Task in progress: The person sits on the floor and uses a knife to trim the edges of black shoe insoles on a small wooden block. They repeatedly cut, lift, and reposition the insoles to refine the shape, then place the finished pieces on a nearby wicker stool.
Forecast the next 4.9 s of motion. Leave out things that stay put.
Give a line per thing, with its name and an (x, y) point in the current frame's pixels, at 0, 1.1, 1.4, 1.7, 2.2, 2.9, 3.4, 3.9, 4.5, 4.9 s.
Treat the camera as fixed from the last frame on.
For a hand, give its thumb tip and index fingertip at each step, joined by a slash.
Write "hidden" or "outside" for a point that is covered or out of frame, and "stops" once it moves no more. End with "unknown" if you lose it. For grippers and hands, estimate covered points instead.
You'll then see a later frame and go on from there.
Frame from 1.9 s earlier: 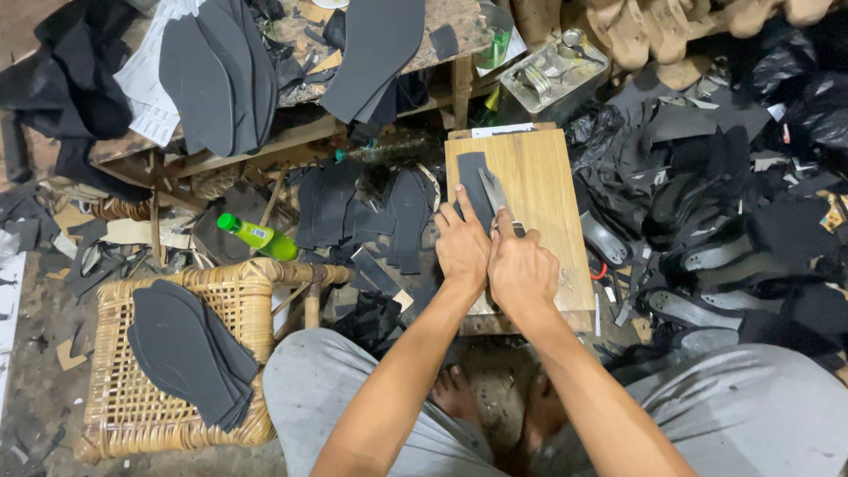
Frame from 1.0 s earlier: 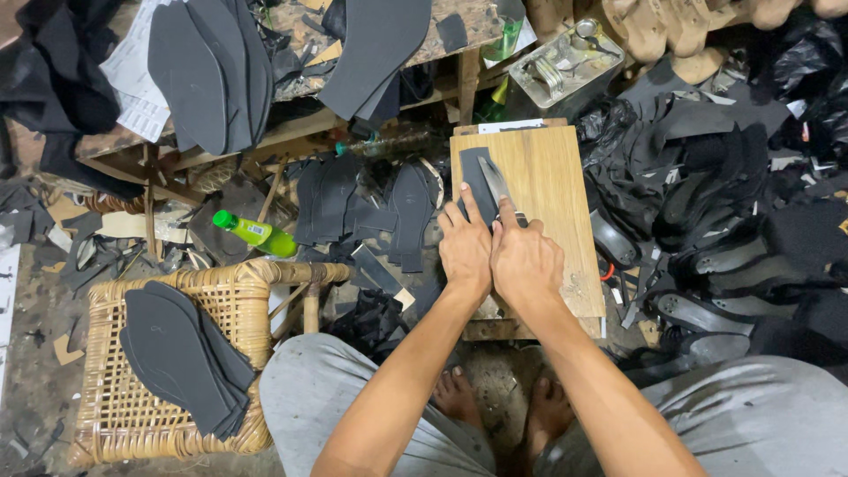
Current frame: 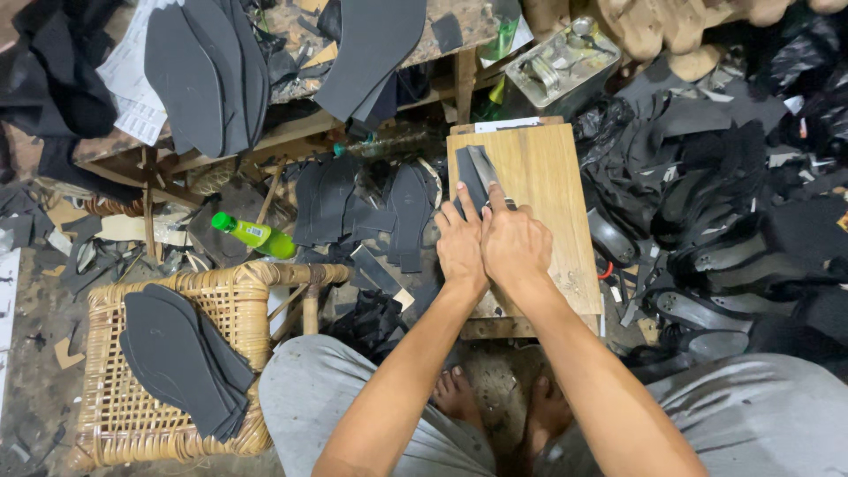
knife with dark handle: (494, 191) (493, 189) (492, 186) (499, 160) (563, 176) (697, 194) (610, 210) (568, 286) (555, 264) (549, 256)
black shoe insole: (474, 196) (475, 194) (474, 195) (474, 193) (492, 197) (572, 311) (522, 241) stops
left hand: (489, 211)/(458, 185) (487, 209)/(456, 182) (483, 212)/(456, 184) (498, 235)/(450, 184) (518, 231)/(466, 187) (580, 375)/(564, 291) (558, 280)/(511, 228) (546, 281)/(517, 238) (544, 287)/(522, 244) (540, 279)/(523, 244)
right hand: (486, 212)/(495, 186) (483, 208)/(495, 182) (483, 207)/(494, 181) (488, 176)/(496, 158) (543, 207)/(549, 185) (610, 278)/(670, 184) (592, 245)/(610, 206) (568, 319)/(574, 285) (546, 292)/(557, 264) (542, 286)/(553, 257)

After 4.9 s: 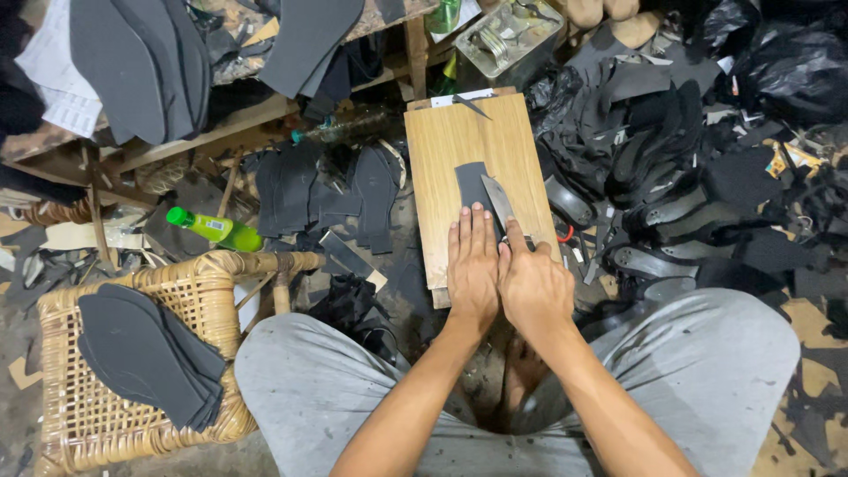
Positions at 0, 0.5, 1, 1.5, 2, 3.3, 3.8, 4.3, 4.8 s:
knife with dark handle: (509, 221) (505, 216) (503, 212) (500, 208) (498, 208) (505, 208) (502, 194) (535, 188) (513, 245)
left hand: (503, 245)/(484, 213) (497, 243)/(484, 212) (496, 246)/(487, 213) (499, 257)/(492, 220) (501, 256)/(492, 219) (505, 265)/(498, 225) (510, 261)/(490, 214) (512, 259)/(485, 210) (503, 283)/(493, 234)
right hand: (504, 250)/(513, 222) (499, 241)/(510, 215) (495, 237)/(506, 210) (491, 235)/(504, 206) (490, 231)/(501, 206) (498, 233)/(508, 205) (489, 215)/(503, 196) (533, 204)/(544, 183) (511, 281)/(517, 247)

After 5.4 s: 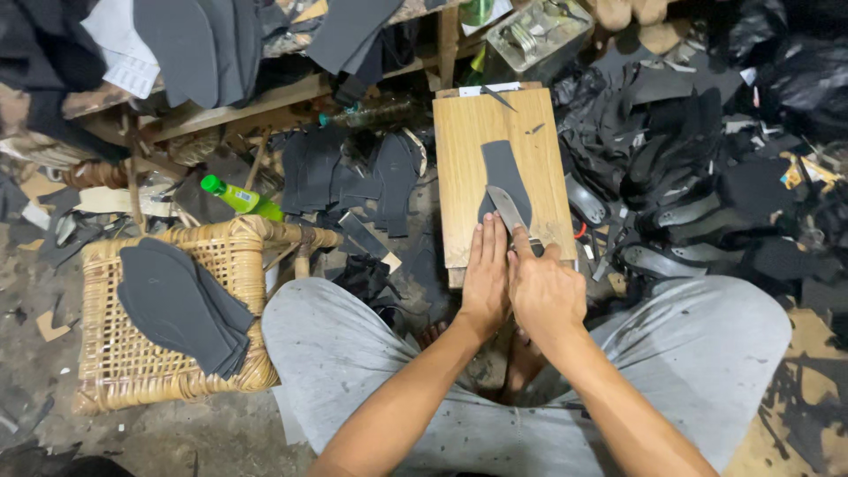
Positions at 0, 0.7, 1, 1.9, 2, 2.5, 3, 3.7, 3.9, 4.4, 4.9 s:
knife with dark handle: (517, 227) (514, 217) (512, 214) (515, 205) (514, 205) (511, 200) (505, 191) (510, 190) (508, 187) (513, 181) (502, 171)
right hand: (510, 257)/(519, 229) (509, 246)/(518, 216) (506, 241)/(514, 210) (511, 233)/(516, 202) (510, 231)/(515, 201) (504, 224)/(511, 195) (496, 218)/(505, 188) (504, 217)/(511, 187) (503, 216)/(509, 183) (509, 208)/(513, 178) (498, 196)/(506, 169)

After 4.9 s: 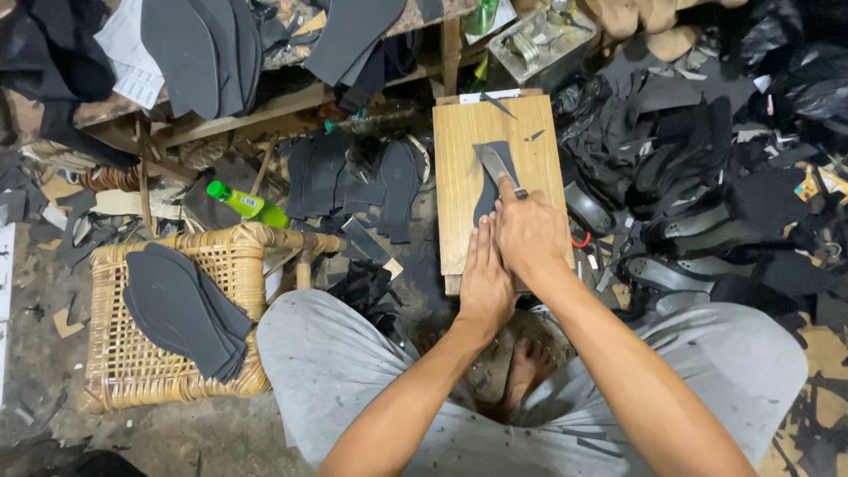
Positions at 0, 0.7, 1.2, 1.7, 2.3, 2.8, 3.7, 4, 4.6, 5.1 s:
knife with dark handle: (504, 180) (558, 169) (556, 140) (561, 178) (525, 218) (516, 219) (517, 213) (512, 199) (505, 192) (510, 192)
black shoe insole: (494, 191) (510, 204) (552, 202) (489, 209) (496, 197) stops
left hand: (509, 281)/(504, 230) (516, 219)/(499, 187) (564, 240)/(564, 179) (482, 231)/(464, 192) (524, 266)/(505, 215) (514, 279)/(510, 230) (515, 274)/(513, 226) (519, 276)/(507, 220) (516, 270)/(503, 219) (511, 266)/(506, 210)
right hand: (499, 205)/(507, 178) (537, 181)/(551, 168) (563, 170)/(535, 152) (541, 188)/(555, 163) (526, 246)/(527, 214) (513, 245)/(519, 218) (516, 242)/(521, 212) (507, 226)/(513, 196) (503, 222)/(508, 191) (508, 219)/(512, 190)

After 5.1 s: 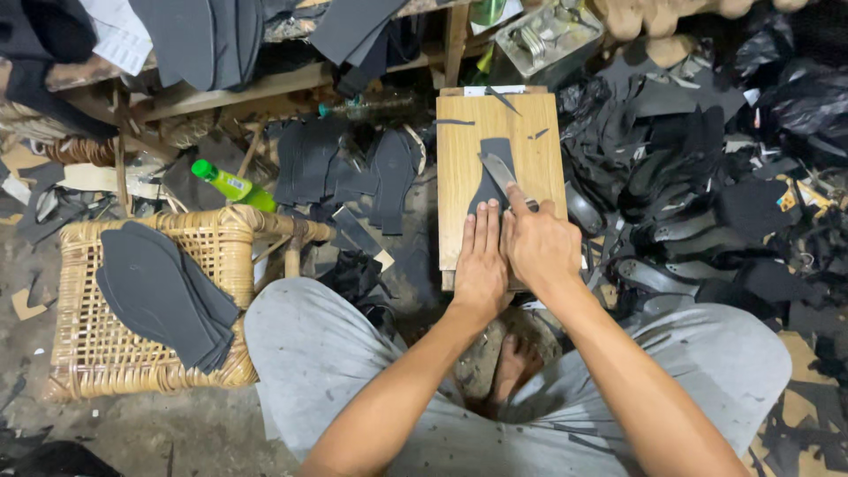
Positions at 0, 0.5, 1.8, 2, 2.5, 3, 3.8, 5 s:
knife with dark handle: (510, 187) (506, 182) (505, 174) (504, 174) (515, 171) (575, 160) (588, 150) (518, 200)
black shoe insole: (493, 187) (490, 185) (489, 184) (489, 185) (498, 195) (543, 203) (581, 236) (495, 205)
left hand: (505, 262)/(504, 205) (506, 275)/(500, 210) (502, 283)/(498, 212) (499, 280)/(496, 212) (524, 254)/(492, 196) (542, 237)/(540, 201) (614, 285)/(604, 238) (515, 227)/(494, 192)
right hand: (506, 215)/(511, 185) (501, 210)/(506, 179) (503, 201)/(507, 171) (501, 197)/(504, 167) (519, 175)/(516, 167) (558, 176)/(550, 168) (604, 198)/(551, 154) (516, 226)/(519, 199)

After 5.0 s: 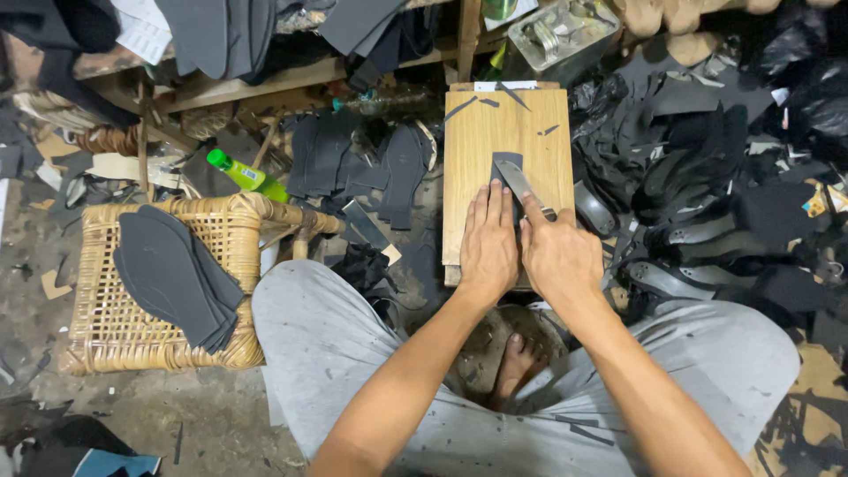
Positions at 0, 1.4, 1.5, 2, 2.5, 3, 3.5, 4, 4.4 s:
knife with dark handle: (526, 196) (552, 168) (545, 162) (586, 143) (586, 146) (598, 145) (620, 139) (620, 143) (638, 144)
black shoe insole: (504, 201) (503, 226) (507, 226) (531, 247) (606, 266) (576, 254) (551, 226) (548, 241) (560, 224)
left hand: (523, 224)/(503, 189) (513, 204)/(498, 173) (510, 202)/(507, 184) (471, 141)/(480, 164) (579, 209)/(590, 192) (576, 208)/(579, 192) (558, 199)/(549, 186) (554, 206)/(548, 200) (553, 235)/(567, 218)
right hand: (524, 223)/(528, 195) (525, 184)/(545, 163) (520, 186)/(528, 167) (550, 196)/(556, 138) (579, 194)/(548, 147) (587, 190)/(560, 138) (576, 203)/(579, 130) (568, 212)/(584, 133) (581, 218)/(595, 128)

